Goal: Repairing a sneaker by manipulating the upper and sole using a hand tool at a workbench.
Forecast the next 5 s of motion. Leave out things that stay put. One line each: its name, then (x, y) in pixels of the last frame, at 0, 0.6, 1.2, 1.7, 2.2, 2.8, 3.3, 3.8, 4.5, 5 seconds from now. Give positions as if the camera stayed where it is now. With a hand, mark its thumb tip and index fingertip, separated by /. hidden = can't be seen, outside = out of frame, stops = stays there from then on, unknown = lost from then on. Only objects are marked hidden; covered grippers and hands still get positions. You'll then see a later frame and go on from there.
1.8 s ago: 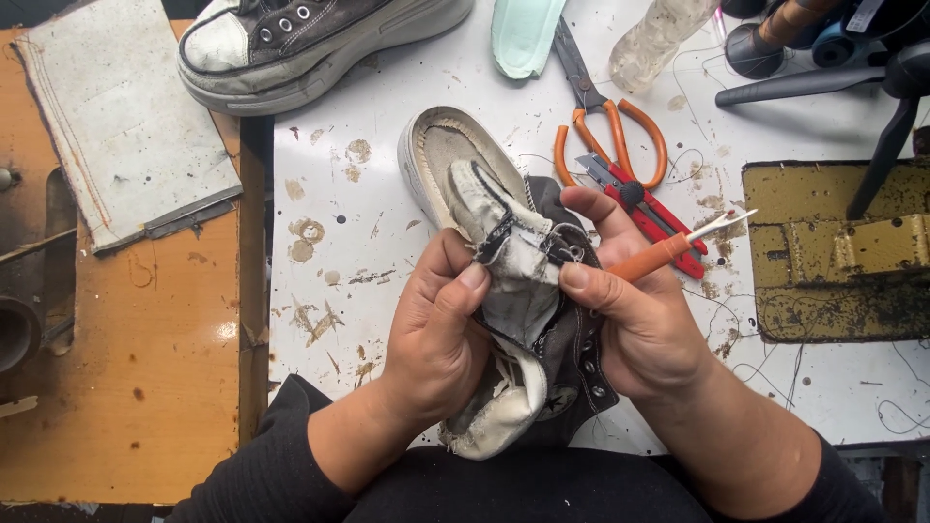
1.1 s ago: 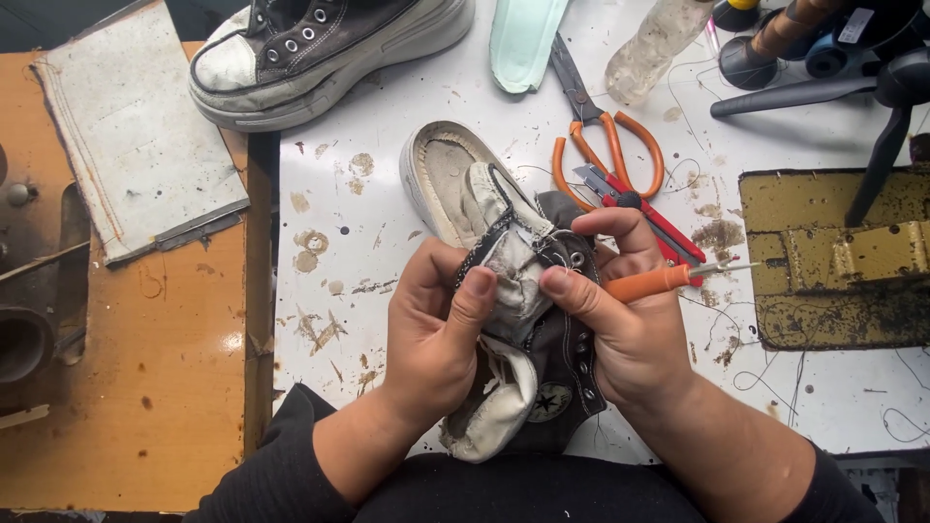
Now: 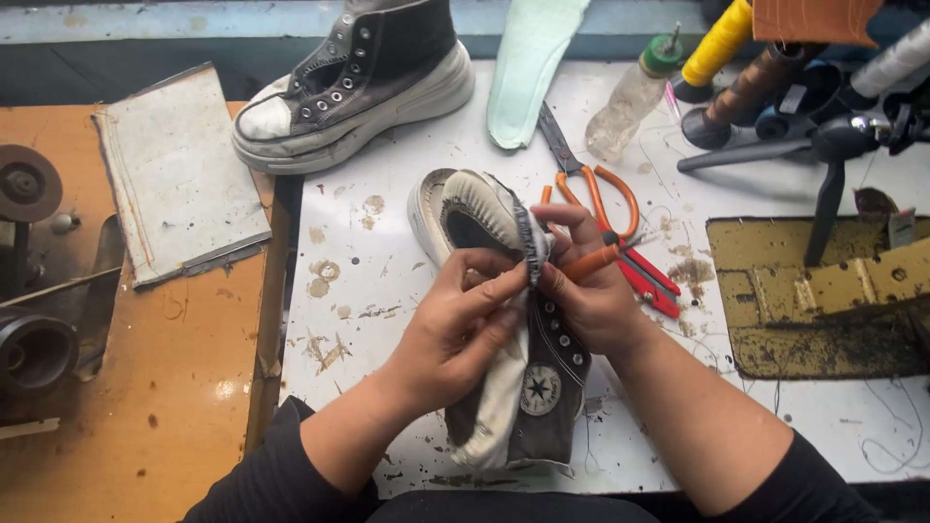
black and white canvas sneaker upper: (520, 331) (522, 324) (530, 313) (529, 315) (523, 311) stops
orange-handled seam ripper: (599, 259) (605, 279) (618, 276) (618, 276) (615, 279) (618, 283) (619, 286) (630, 284) (630, 285) (622, 304)
left hand: (509, 310)/(531, 258) (530, 352)/(454, 311) (488, 323)/(458, 258) (506, 311)/(469, 238) (499, 324)/(472, 267) (496, 320)/(475, 270) (474, 291)/(484, 260) (475, 275)/(477, 256) (501, 291)/(478, 264) (530, 308)/(475, 299)
right hand: (536, 262)/(541, 210) (538, 287)/(554, 222) (549, 282)/(565, 219) (544, 279)/(563, 216) (542, 284)/(560, 224) (544, 287)/(563, 228) (543, 286)/(560, 225) (541, 281)/(560, 224) (541, 283)/(555, 226) (532, 297)/(540, 241)

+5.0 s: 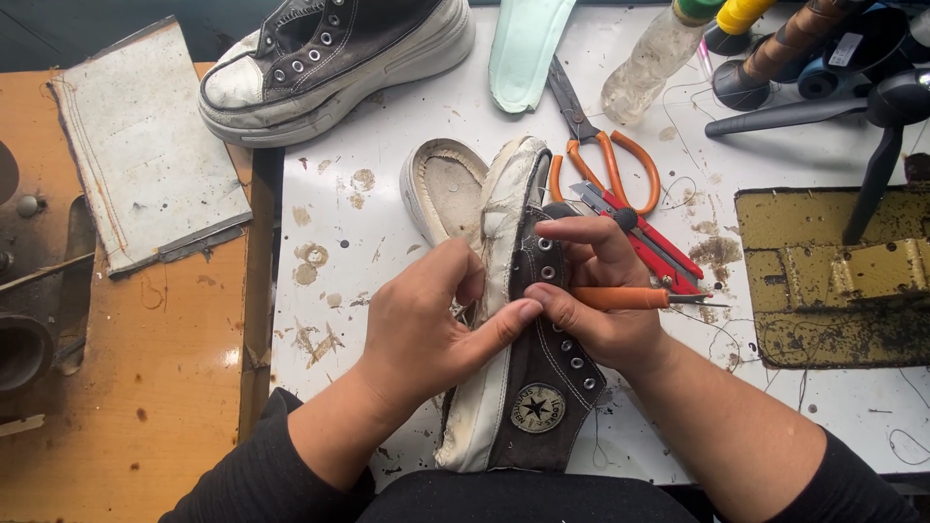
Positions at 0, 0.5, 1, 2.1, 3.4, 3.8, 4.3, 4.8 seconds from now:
black and white canvas sneaker upper: (523, 312) (512, 310) (513, 303) (520, 318) (467, 255) (467, 259) (468, 260) (460, 281)
orange-handled seam ripper: (639, 298) (648, 279) (658, 270) (660, 275) (544, 330) (545, 344) (530, 340) (539, 360)
left hand: (536, 306)/(473, 295) (474, 266)/(460, 284) (465, 262)/(472, 277) (505, 304)/(554, 288) (437, 275)/(451, 308) (420, 284)/(464, 321) (484, 325)/(459, 319) (496, 343)/(464, 330)
right hand: (538, 287)/(548, 225) (548, 272)/(555, 215) (557, 267)/(565, 206) (556, 273)/(558, 220) (559, 355)/(543, 310) (562, 363)/(547, 324) (546, 365)/(534, 327) (549, 385)/(533, 339)

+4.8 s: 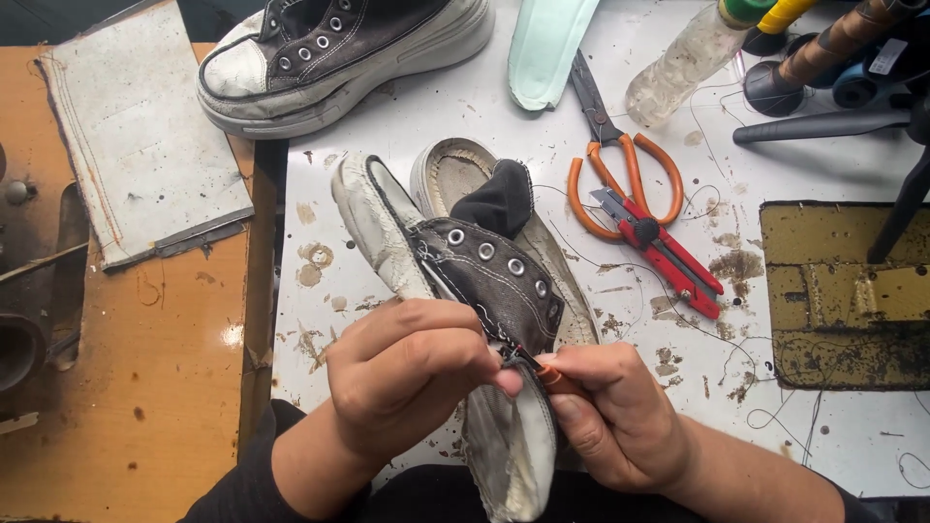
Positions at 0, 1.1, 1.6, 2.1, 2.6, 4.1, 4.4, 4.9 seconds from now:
black and white canvas sneaker upper: (480, 302) (532, 321) (544, 306) (535, 301) (497, 291) (496, 321) (533, 359) (534, 343)
orange-handled seam ripper: (555, 381) (594, 297) (660, 293) (644, 304) (574, 389) (570, 410) (585, 380) (608, 334)
left hand: (516, 370)/(483, 355) (540, 374)/(546, 376) (553, 376)/(522, 371) (549, 382)/(523, 374) (502, 370)/(476, 374) (536, 415)/(516, 395) (569, 424)/(556, 430) (518, 395)/(535, 414)
right hand: (566, 407)/(549, 358) (554, 355)/(542, 326) (593, 302)/(604, 315) (586, 314)/(579, 294) (581, 413)/(572, 371) (578, 429)/(568, 397) (769, 312)/(785, 305) (586, 417)/(551, 356)

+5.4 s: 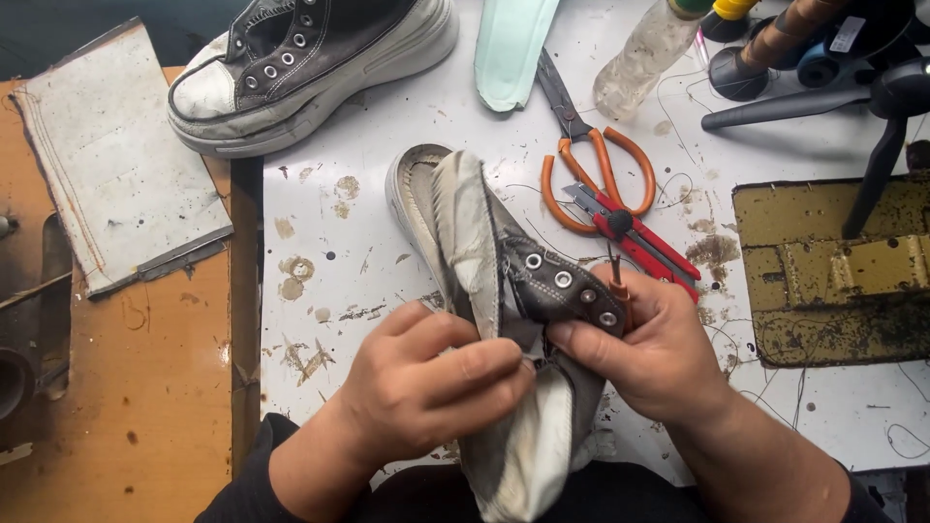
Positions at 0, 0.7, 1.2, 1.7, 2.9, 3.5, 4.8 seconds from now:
black and white canvas sneaker upper: (520, 323) (486, 306) (463, 296) (468, 299) (569, 309) (511, 299) (480, 291)
orange-handled seam ripper: (619, 295) (588, 352) (562, 400) (546, 384) (747, 354) (631, 302) (576, 359)
left hand: (525, 364)/(516, 379) (475, 341)/(481, 355) (500, 378)/(465, 371) (502, 363)/(473, 377) (588, 414)/(553, 402) (538, 369)/(528, 377) (517, 372)/(479, 375)
right hand: (555, 331)/(553, 313) (650, 354)/(664, 318) (574, 419)/(564, 380) (554, 402)/(550, 368) (751, 377)/(775, 360) (551, 345)/(616, 316) (603, 381)/(570, 337)

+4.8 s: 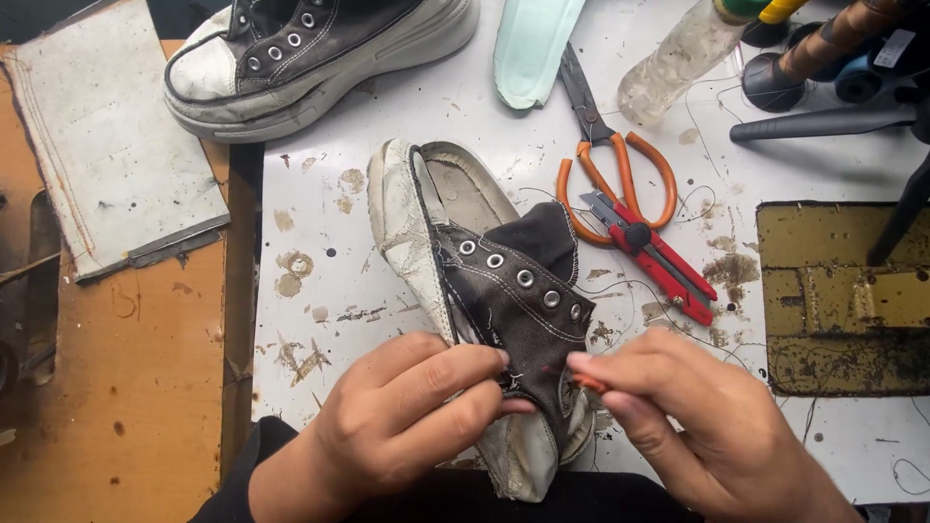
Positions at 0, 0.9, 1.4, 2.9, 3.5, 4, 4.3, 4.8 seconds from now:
black and white canvas sneaker upper: (491, 308) (479, 316) (454, 347) (516, 340) (531, 302) (482, 299) (436, 349) (499, 314)
orange-handled seam ripper: (589, 384) (582, 426) (562, 421) (609, 319) (655, 319) hidden hidden hidden
left hand: (527, 398)/(486, 398) (519, 410)/(490, 428) (514, 440)/(475, 442) (552, 420)/(534, 416) (531, 397)/(515, 377) (455, 343)/(445, 258) (398, 366)/(447, 195) (506, 383)/(449, 371)
right hand: (616, 409)/(583, 359) (603, 443)/(597, 423) (586, 441)/(561, 413) (554, 377)/(561, 362) (569, 331)/(598, 337) (651, 252)/(626, 242) (602, 281)/(609, 257) (633, 301)/(636, 266)

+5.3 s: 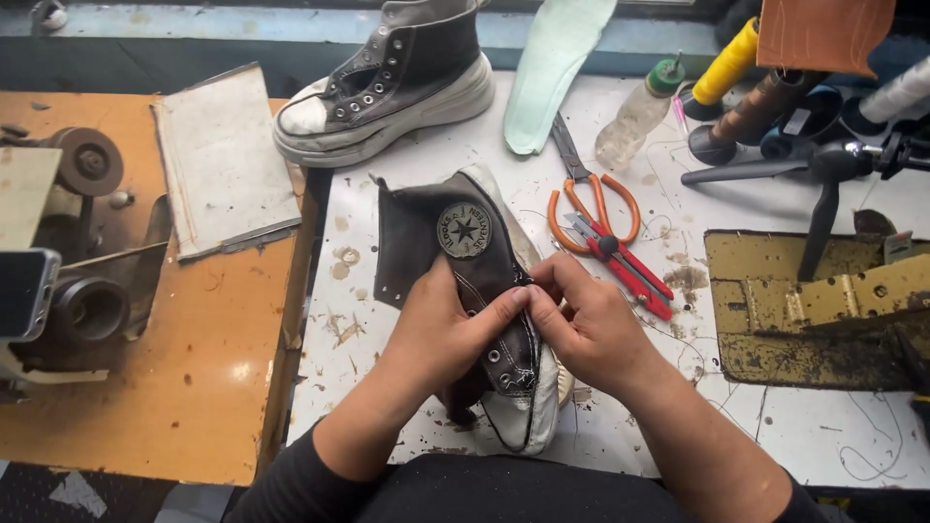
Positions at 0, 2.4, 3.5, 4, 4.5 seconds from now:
orange-handled seam ripper: hidden (586, 269) (547, 321) (543, 307) (535, 294)
left hand: (526, 288)/(486, 271) (488, 291)/(511, 244) (481, 278)/(495, 236) (478, 271)/(488, 229) (492, 269)/(496, 231)

